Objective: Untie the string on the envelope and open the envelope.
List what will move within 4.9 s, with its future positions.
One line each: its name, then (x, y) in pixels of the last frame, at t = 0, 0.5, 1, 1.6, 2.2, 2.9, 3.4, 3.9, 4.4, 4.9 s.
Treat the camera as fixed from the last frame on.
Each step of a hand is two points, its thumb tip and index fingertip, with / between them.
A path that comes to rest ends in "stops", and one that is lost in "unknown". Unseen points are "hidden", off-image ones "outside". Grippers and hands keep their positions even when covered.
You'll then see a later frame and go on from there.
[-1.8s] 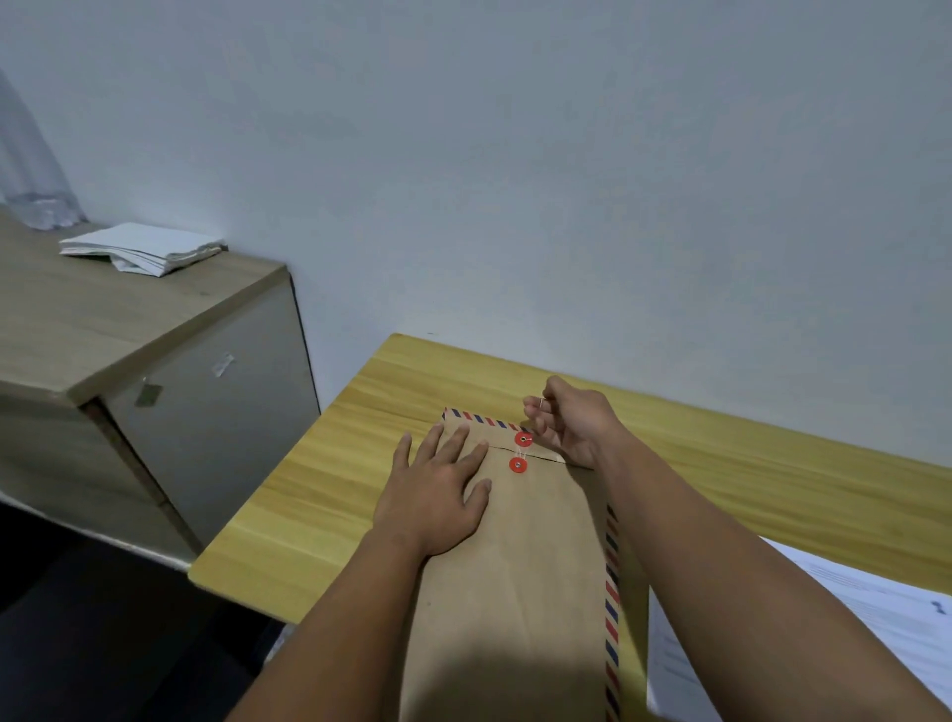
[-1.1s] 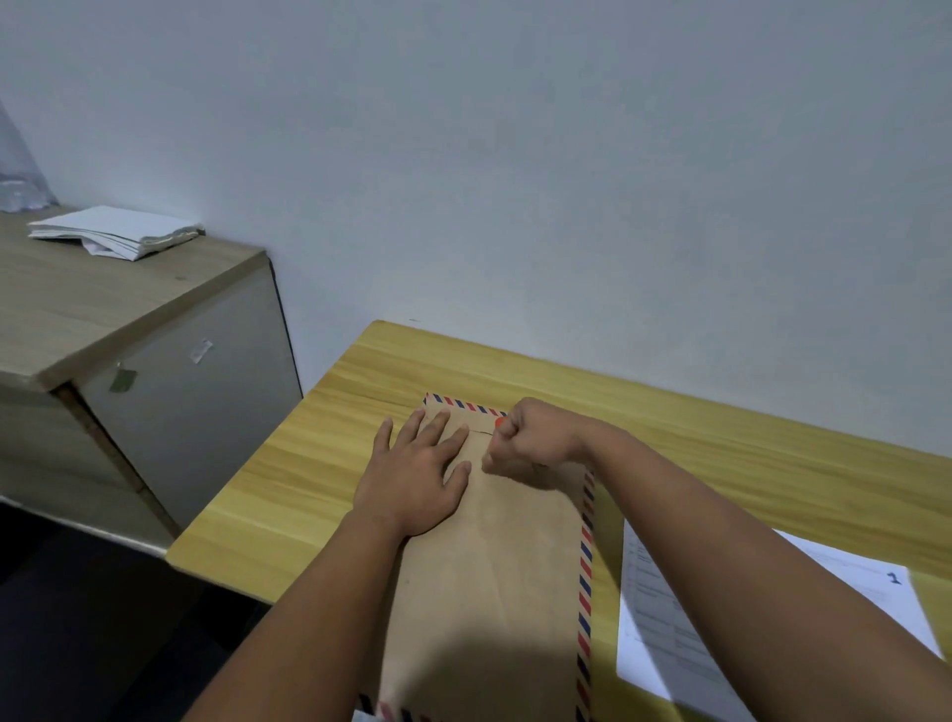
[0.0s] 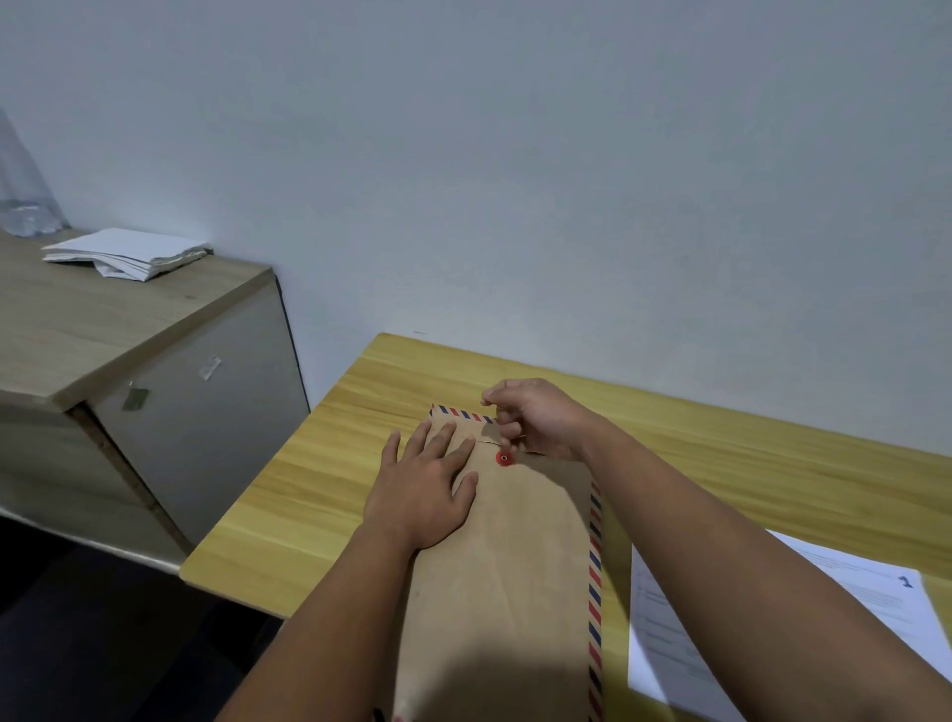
brown airmail envelope with string closure: (497, 563) (495, 564) (499, 559) (500, 560) (499, 563) (496, 563) (499, 562) (497, 554) (432, 502) (450, 502)
left hand: (473, 472)/(471, 433) (472, 470)/(470, 433) (472, 470)/(470, 432) (472, 471)/(470, 432) (467, 469)/(472, 440) (468, 468)/(470, 434) (468, 467)/(468, 420) (482, 472)/(468, 405) (524, 456)/(511, 436) (625, 487)/(570, 427)
right hand: (484, 401)/(488, 406) (512, 478)/(516, 485) (501, 401)/(500, 410) (548, 397)/(548, 406) (472, 440)/(482, 440) (541, 456)/(546, 468) (539, 369)/(538, 340) (540, 414)/(543, 428) (597, 453)/(596, 463) (627, 466)/(623, 471)

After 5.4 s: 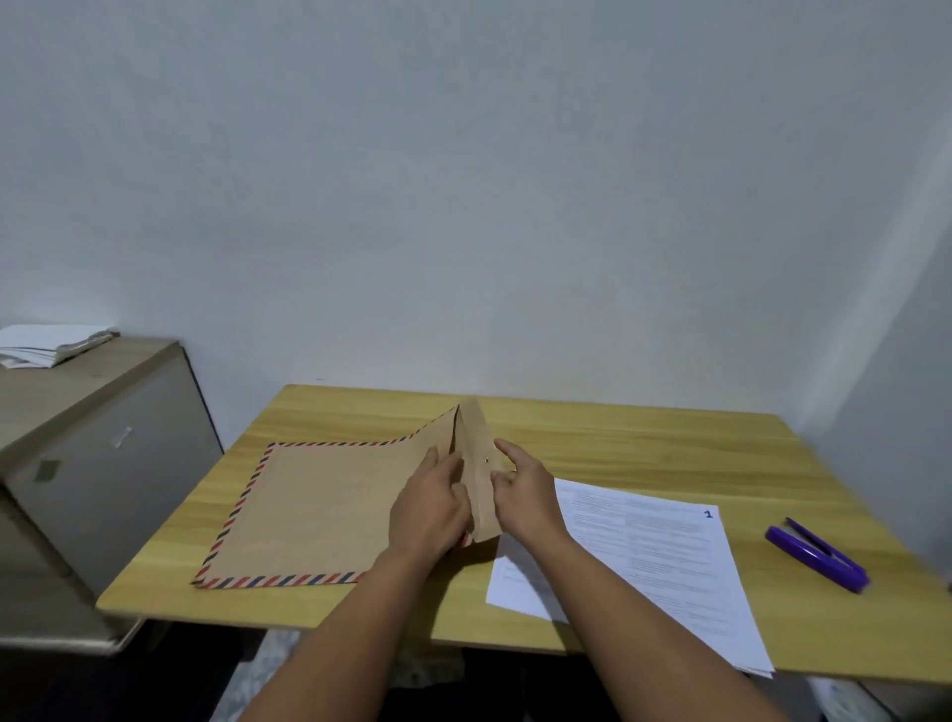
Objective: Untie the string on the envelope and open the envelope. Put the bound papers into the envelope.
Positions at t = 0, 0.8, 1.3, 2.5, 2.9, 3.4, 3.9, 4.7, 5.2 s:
brown airmail envelope with string closure: (342, 506) (345, 489) (342, 489) (338, 490) (334, 489) (333, 487) (361, 486) (373, 490) (393, 485)
stapled white printed papers: (632, 566) (632, 566) (600, 561) (589, 439) (553, 462) (514, 476) (501, 493) (497, 490) (495, 473)
left hand: (453, 483)/(464, 454) (447, 511)/(450, 465) (447, 510)/(451, 464) (446, 507)/(448, 460) (445, 501)/(451, 460) (452, 482)/(455, 459) (461, 482)/(469, 452) (479, 490)/(488, 448) (492, 485)/(503, 446)
right hand: (500, 474)/(493, 440) (657, 528)/(722, 506) (690, 527)/(719, 530) (683, 399)/(679, 355) (636, 412)/(633, 370) (593, 421)/(587, 383) (544, 453)/(540, 409) (529, 476)/(528, 446) (511, 490)/(493, 487)

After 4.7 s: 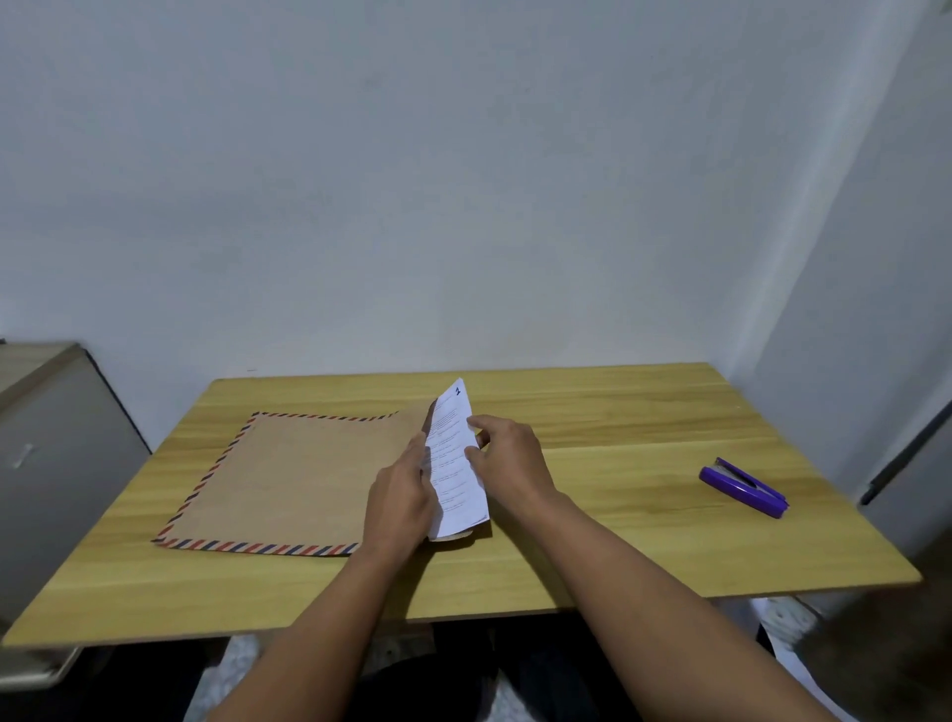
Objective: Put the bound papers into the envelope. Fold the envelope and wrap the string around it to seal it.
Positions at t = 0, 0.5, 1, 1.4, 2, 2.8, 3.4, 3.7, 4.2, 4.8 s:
brown airmail envelope with string closure: (308, 481) (331, 474) (336, 481) (407, 504) (447, 520) (475, 531) stops
left hand: (421, 467)/(429, 424) (435, 461)/(444, 421) (441, 462)/(443, 426) (498, 466)/(492, 431) (484, 484)/(464, 443) (451, 448)/(447, 421) stops
right hand: (473, 448)/(471, 418) (458, 463)/(438, 463) (477, 455)/(495, 434) (537, 458)/(527, 458) (475, 422)/(473, 429) (485, 423)/(482, 420) (471, 409)/(477, 407) (473, 406)/(473, 404) (494, 384)/(490, 392) (511, 442)/(513, 443)

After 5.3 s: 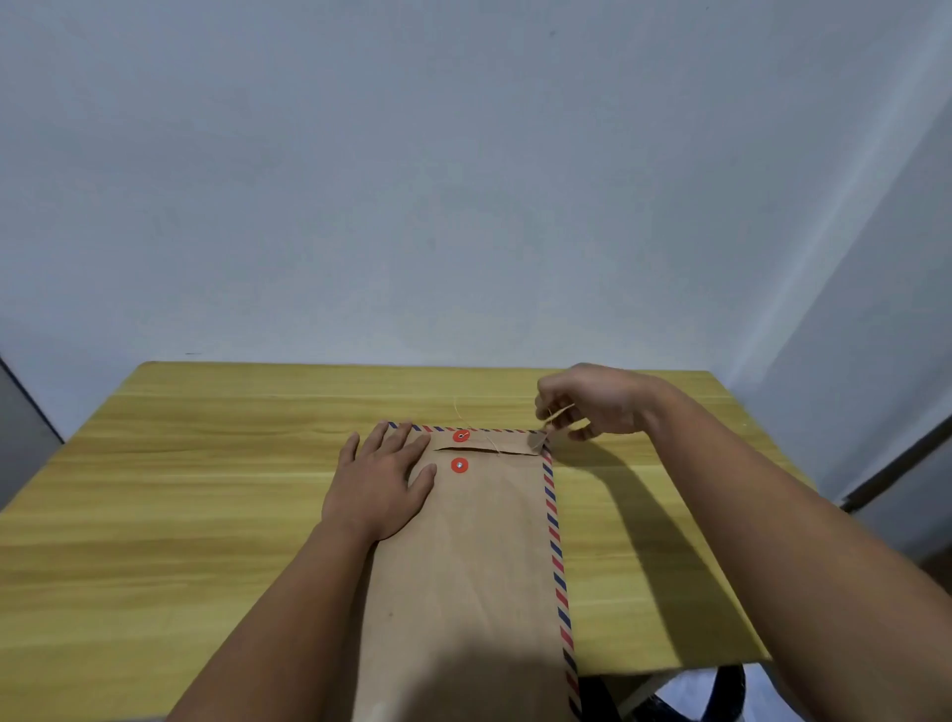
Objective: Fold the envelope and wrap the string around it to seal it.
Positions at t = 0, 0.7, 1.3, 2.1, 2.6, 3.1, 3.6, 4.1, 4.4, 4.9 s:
left hand: (430, 464)/(425, 431) (426, 460)/(415, 429) (422, 460)/(413, 434) (422, 460)/(414, 435) (401, 459)/(411, 437) (408, 462)/(417, 435) stops
right hand: (540, 409)/(545, 411) (513, 458)/(507, 463) (499, 474)/(491, 474) (479, 472)/(473, 473) (438, 446)/(436, 452) (452, 422)/(457, 428) (476, 425)/(481, 436) (450, 451)/(452, 459) (467, 477)/(468, 484) (515, 444)/(509, 456)

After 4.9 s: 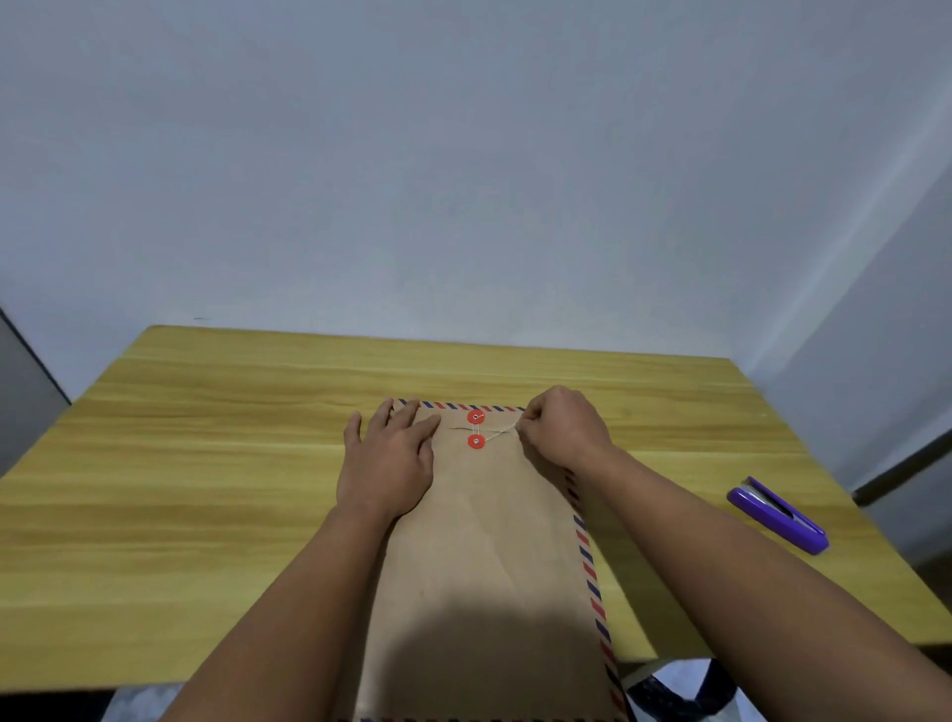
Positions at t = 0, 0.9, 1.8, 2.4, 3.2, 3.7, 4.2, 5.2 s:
left hand: (424, 437)/(435, 414) (424, 439)/(436, 414) (421, 435)/(427, 412) (423, 437)/(428, 416) (436, 441)/(432, 410) (455, 454)/(437, 409) stops
right hand: (532, 425)/(525, 437) (474, 423)/(473, 435) (457, 422)/(461, 434) (494, 408)/(492, 416) (479, 452)/(488, 463) (473, 424)/(472, 435) (467, 403)/(471, 411) (564, 451)/(575, 468)

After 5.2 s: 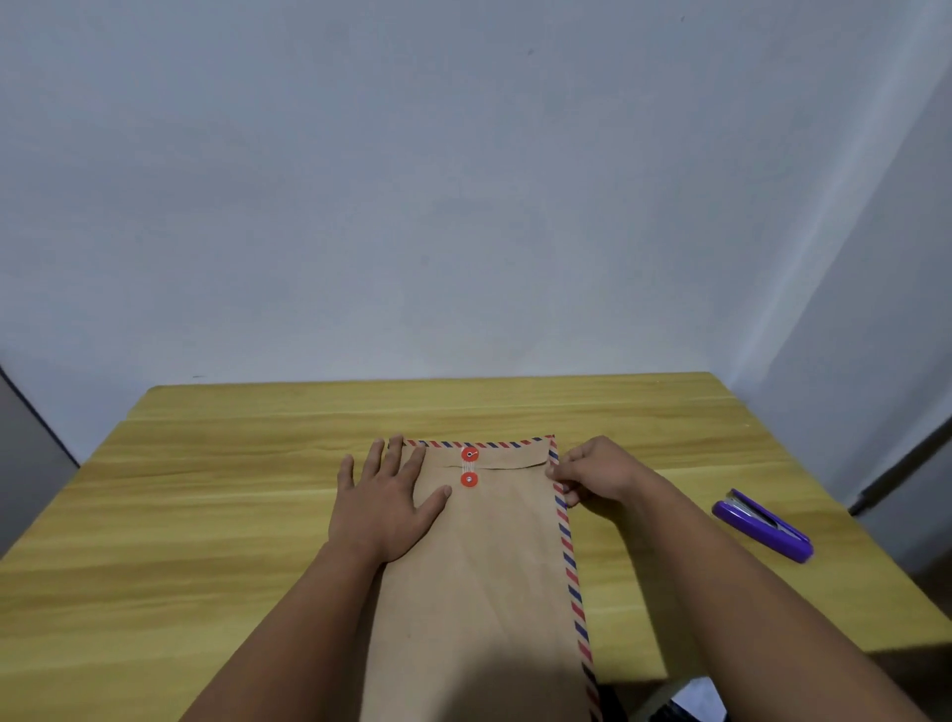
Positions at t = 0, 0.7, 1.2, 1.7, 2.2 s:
brown airmail envelope with string closure: (473, 578) (498, 525) (520, 393) (508, 540) (490, 494)
left hand: (445, 485)/(420, 441) (576, 426)/(584, 385) (431, 350)/(428, 282) (486, 549)/(459, 496) (468, 497)/(445, 455)
right hand: (549, 477)/(560, 492) (548, 352)/(546, 361) (598, 377)/(659, 360) (526, 535)/(552, 491) (506, 484)/(530, 448)

